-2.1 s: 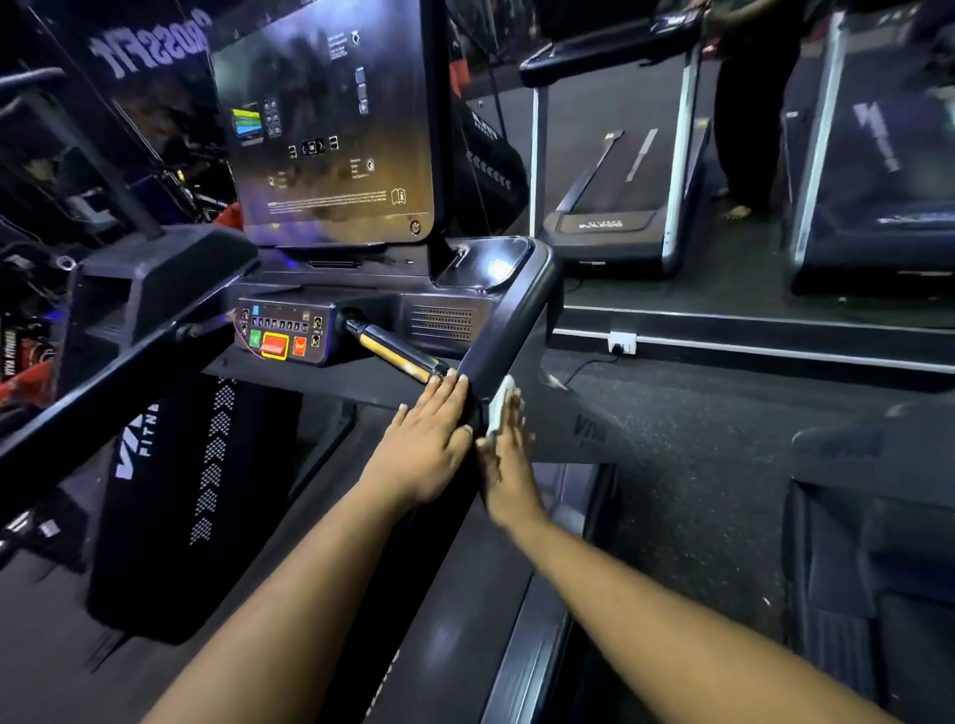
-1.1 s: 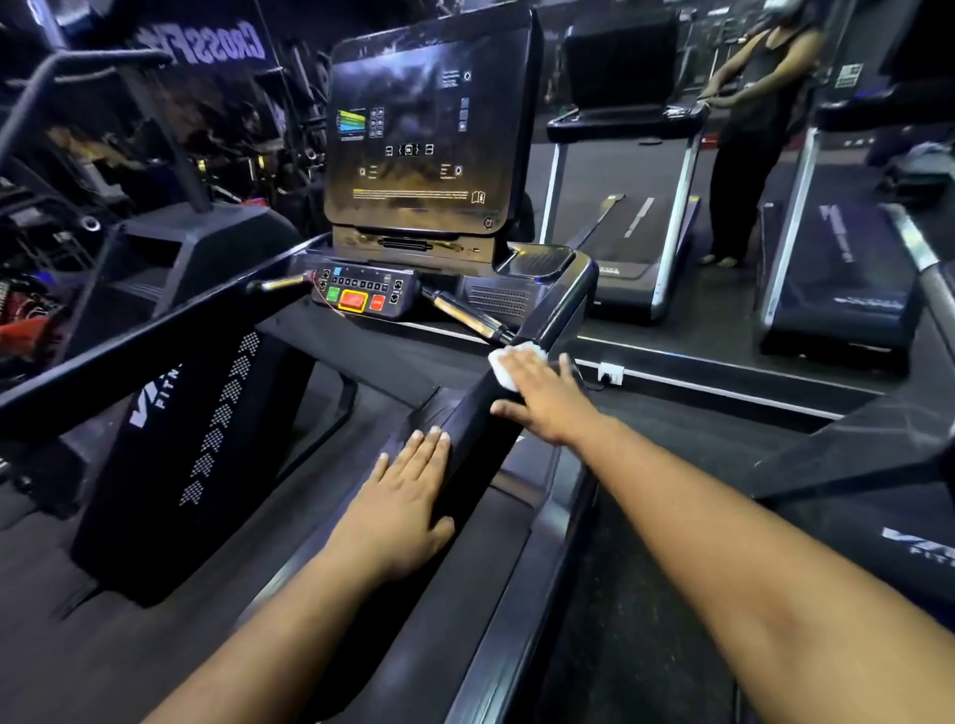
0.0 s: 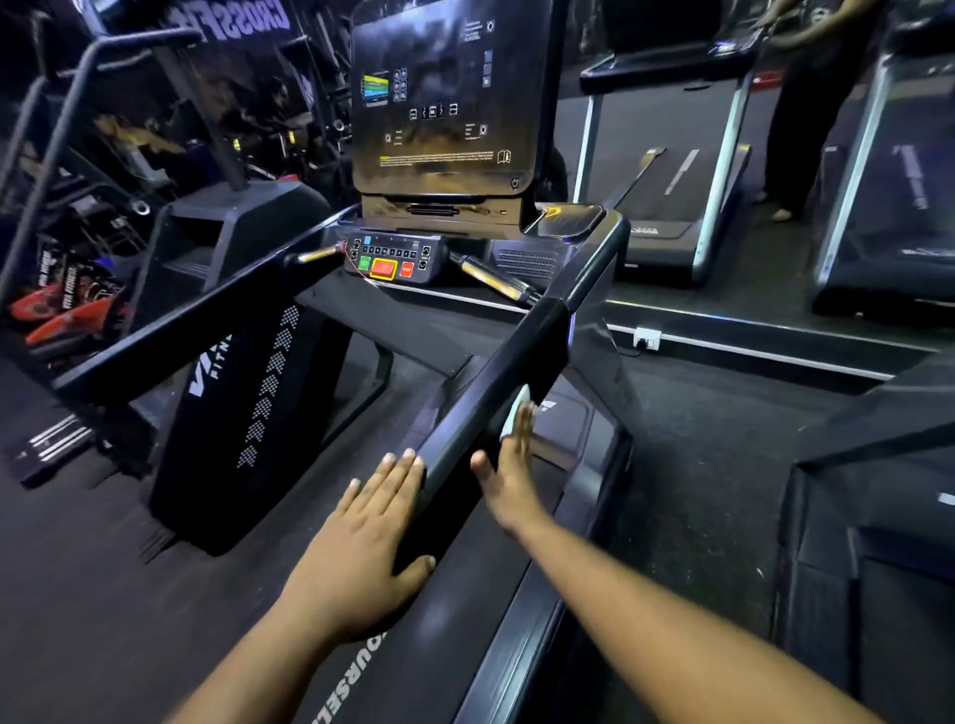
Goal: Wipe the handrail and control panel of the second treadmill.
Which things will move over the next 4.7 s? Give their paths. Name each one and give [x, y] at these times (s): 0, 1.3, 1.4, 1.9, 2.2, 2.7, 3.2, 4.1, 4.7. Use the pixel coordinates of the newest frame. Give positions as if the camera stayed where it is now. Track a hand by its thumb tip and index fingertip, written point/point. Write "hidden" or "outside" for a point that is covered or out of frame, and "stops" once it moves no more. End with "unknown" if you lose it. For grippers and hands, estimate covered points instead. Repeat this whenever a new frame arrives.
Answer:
white folded wipe: [516, 411] [378, 659] [421, 683] outside outside outside outside outside outside
left hand: [431, 552]/[414, 453] [354, 689]/[323, 590] [379, 716]/[359, 634] outside outside outside outside outside outside
right hand: [467, 447]/[518, 403] [380, 676]/[369, 639] [415, 681]/[421, 649] outside outside outside outside outside outside

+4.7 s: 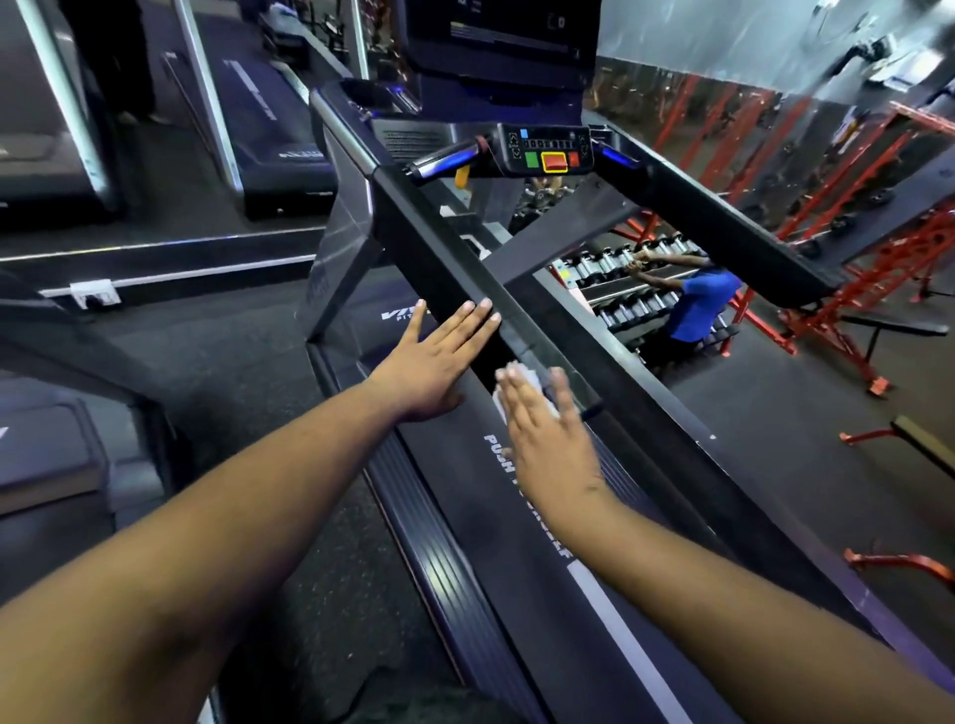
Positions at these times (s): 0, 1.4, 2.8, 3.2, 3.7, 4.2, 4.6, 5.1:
white folded wipe: [519, 391] [513, 348] [485, 320] [489, 330] [479, 320] [479, 308] [471, 306] [452, 295]
left hand: [458, 395]/[489, 313] [446, 365]/[492, 283] [436, 347]/[472, 265] [435, 342]/[471, 261] [412, 329]/[438, 245] [415, 314]/[448, 236] [412, 310]/[442, 228] [394, 310]/[425, 227]
right hand: [504, 441]/[504, 380] [486, 390]/[487, 334] [489, 340]/[494, 289] [500, 360]/[496, 303] [487, 351]/[479, 295] [482, 335]/[485, 274] [478, 337]/[472, 280] [464, 320]/[453, 275]

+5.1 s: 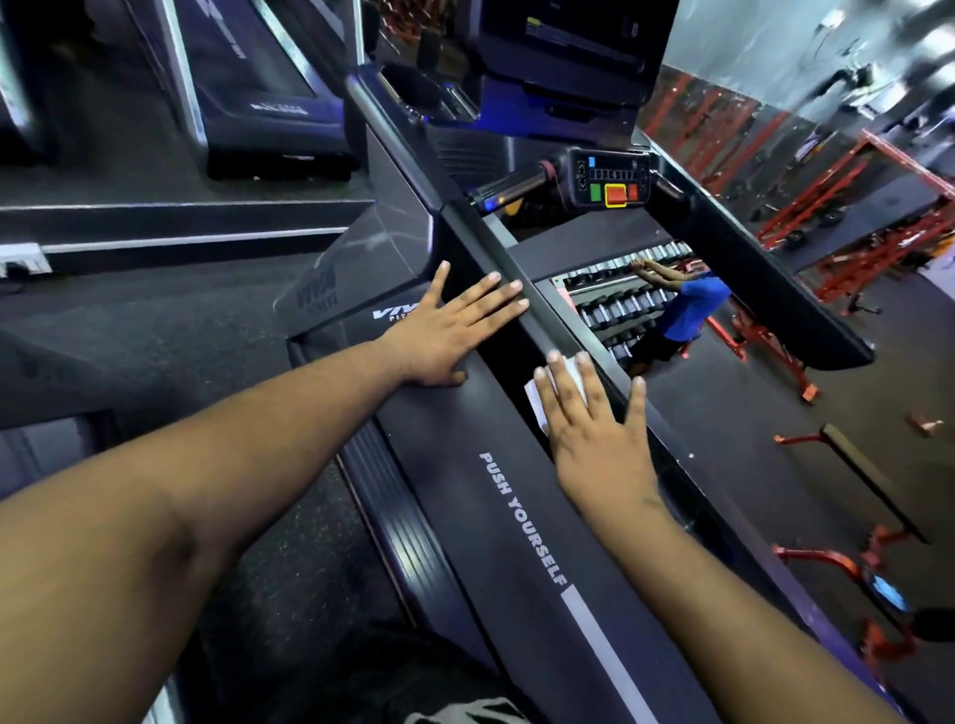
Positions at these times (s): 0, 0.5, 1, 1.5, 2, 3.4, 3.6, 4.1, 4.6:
white folded wipe: [552, 391] [550, 360] [549, 336] [528, 322] [528, 308] [480, 252] [506, 293] [511, 283] [460, 256]
left hand: [456, 379]/[515, 296] [470, 364]/[524, 282] [470, 363]/[525, 278] [459, 350]/[514, 266] [478, 316]/[518, 263] [395, 245]/[476, 225] [401, 241]/[480, 209] [411, 243]/[500, 204] [411, 239]/[490, 209]
right hand: [567, 425]/[553, 366] [552, 375]/[561, 319] [540, 339]/[569, 298] [523, 342]/[550, 292] [531, 305]/[556, 289] [411, 237]/[491, 238] [451, 270]/[530, 296] [453, 240]/[528, 284] [416, 226]/[479, 261]

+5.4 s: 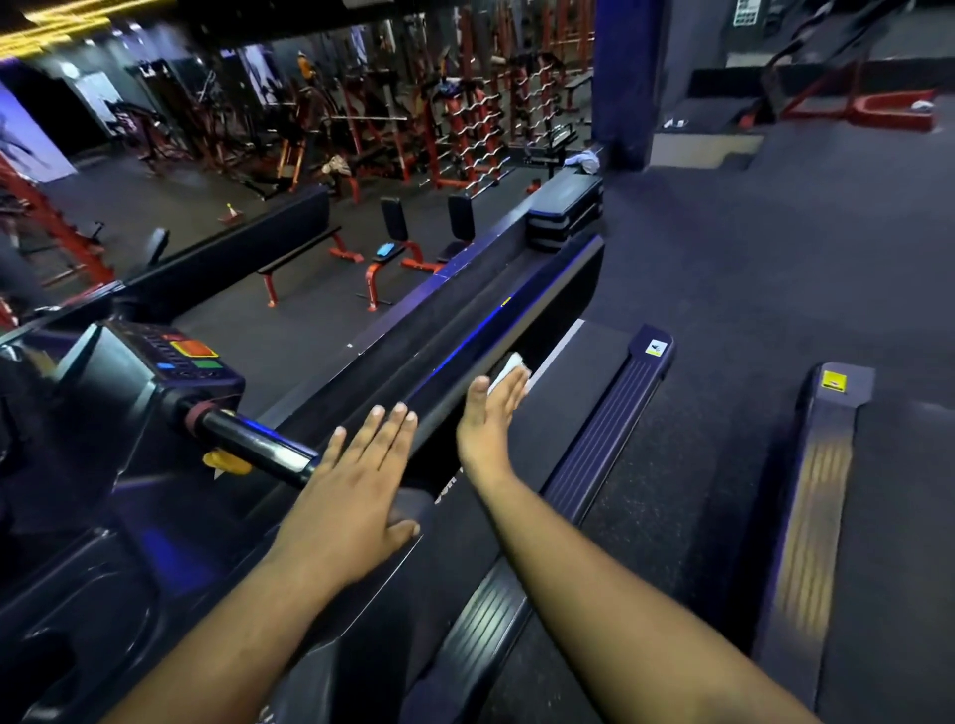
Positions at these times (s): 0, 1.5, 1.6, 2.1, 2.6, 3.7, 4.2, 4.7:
white folded wipe: [507, 375] [523, 311] [524, 313] [556, 274] [583, 255] [539, 304] [504, 330] [484, 364]
left hand: [416, 532]/[403, 414] [479, 450]/[457, 351] [488, 440]/[468, 343] [487, 422]/[481, 332] [488, 420]/[480, 331] [491, 418]/[480, 330] [490, 426]/[465, 331] [472, 447]/[454, 355]
right hand: [475, 371]/[519, 368] [492, 356]/[511, 296] [490, 367]/[508, 301] [521, 303]/[537, 264] [551, 260]/[591, 245] [500, 331]/[535, 293] [482, 387]/[490, 318] [457, 439]/[475, 350]

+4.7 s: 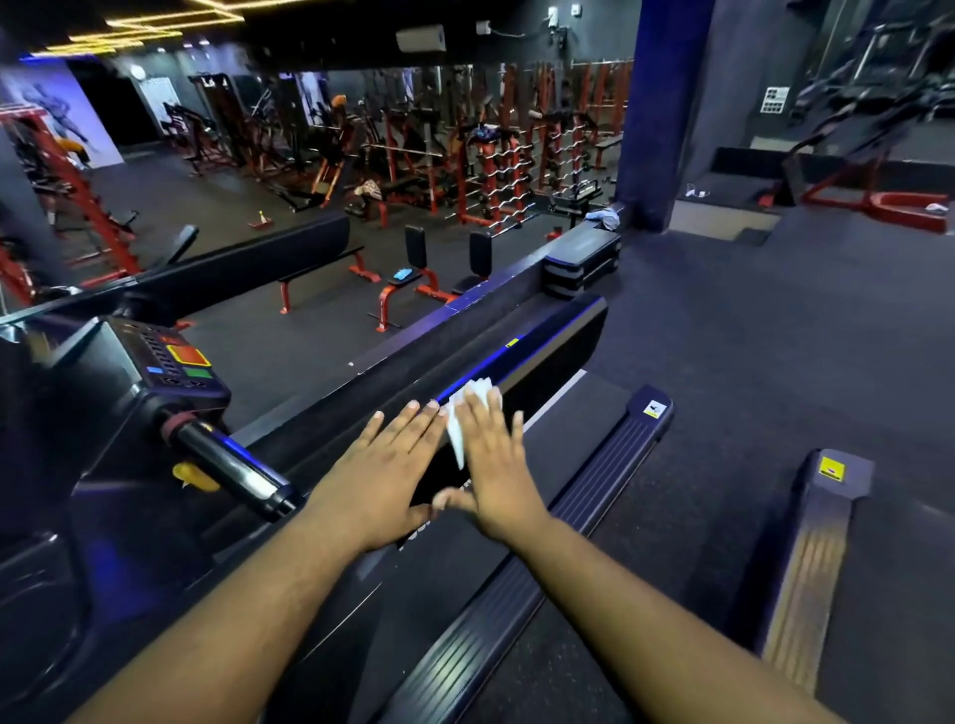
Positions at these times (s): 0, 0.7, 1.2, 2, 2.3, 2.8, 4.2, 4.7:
white folded wipe: [469, 415] [498, 423] [403, 443] [77, 699] [68, 717] outside outside outside
left hand: [445, 498]/[440, 402] [416, 514]/[415, 419] [336, 586]/[299, 478] outside outside outside outside outside
right hand: [430, 490]/[463, 398] [452, 432]/[511, 410] [353, 516]/[398, 420] outside/[72, 666] outside/[69, 687] outside/[16, 642] outside/[37, 578] outside/[17, 593]

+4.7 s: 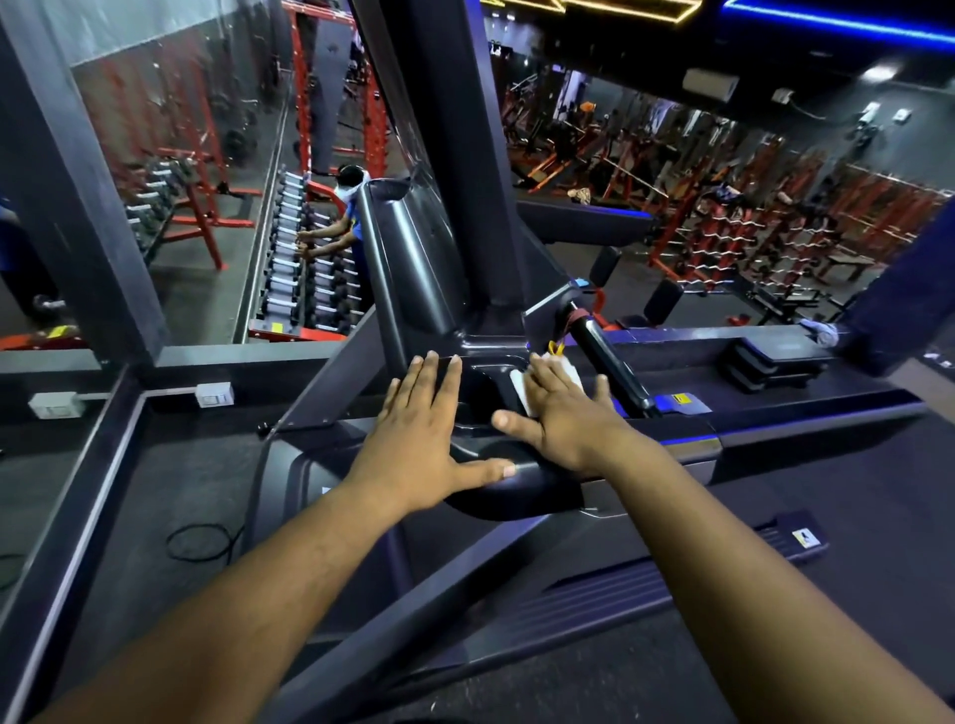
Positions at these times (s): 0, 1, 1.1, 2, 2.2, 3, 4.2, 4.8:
white folded wipe: [543, 384] [507, 428] [517, 429] [605, 456] [682, 449] [637, 488] [680, 451] [786, 425]
left hand: [510, 467]/[451, 352] [511, 477]/[447, 354] [513, 479]/[447, 355] [563, 484]/[526, 396] [572, 486]/[545, 401] [573, 506]/[608, 410] [617, 503]/[636, 411] [719, 484]/[737, 399]
right hand: [492, 418]/[525, 365] [466, 517]/[480, 407] [489, 535]/[493, 413] [559, 547]/[590, 441] [603, 515]/[659, 436] [558, 524]/[646, 474] [616, 490]/[666, 433] [741, 469]/[772, 411]

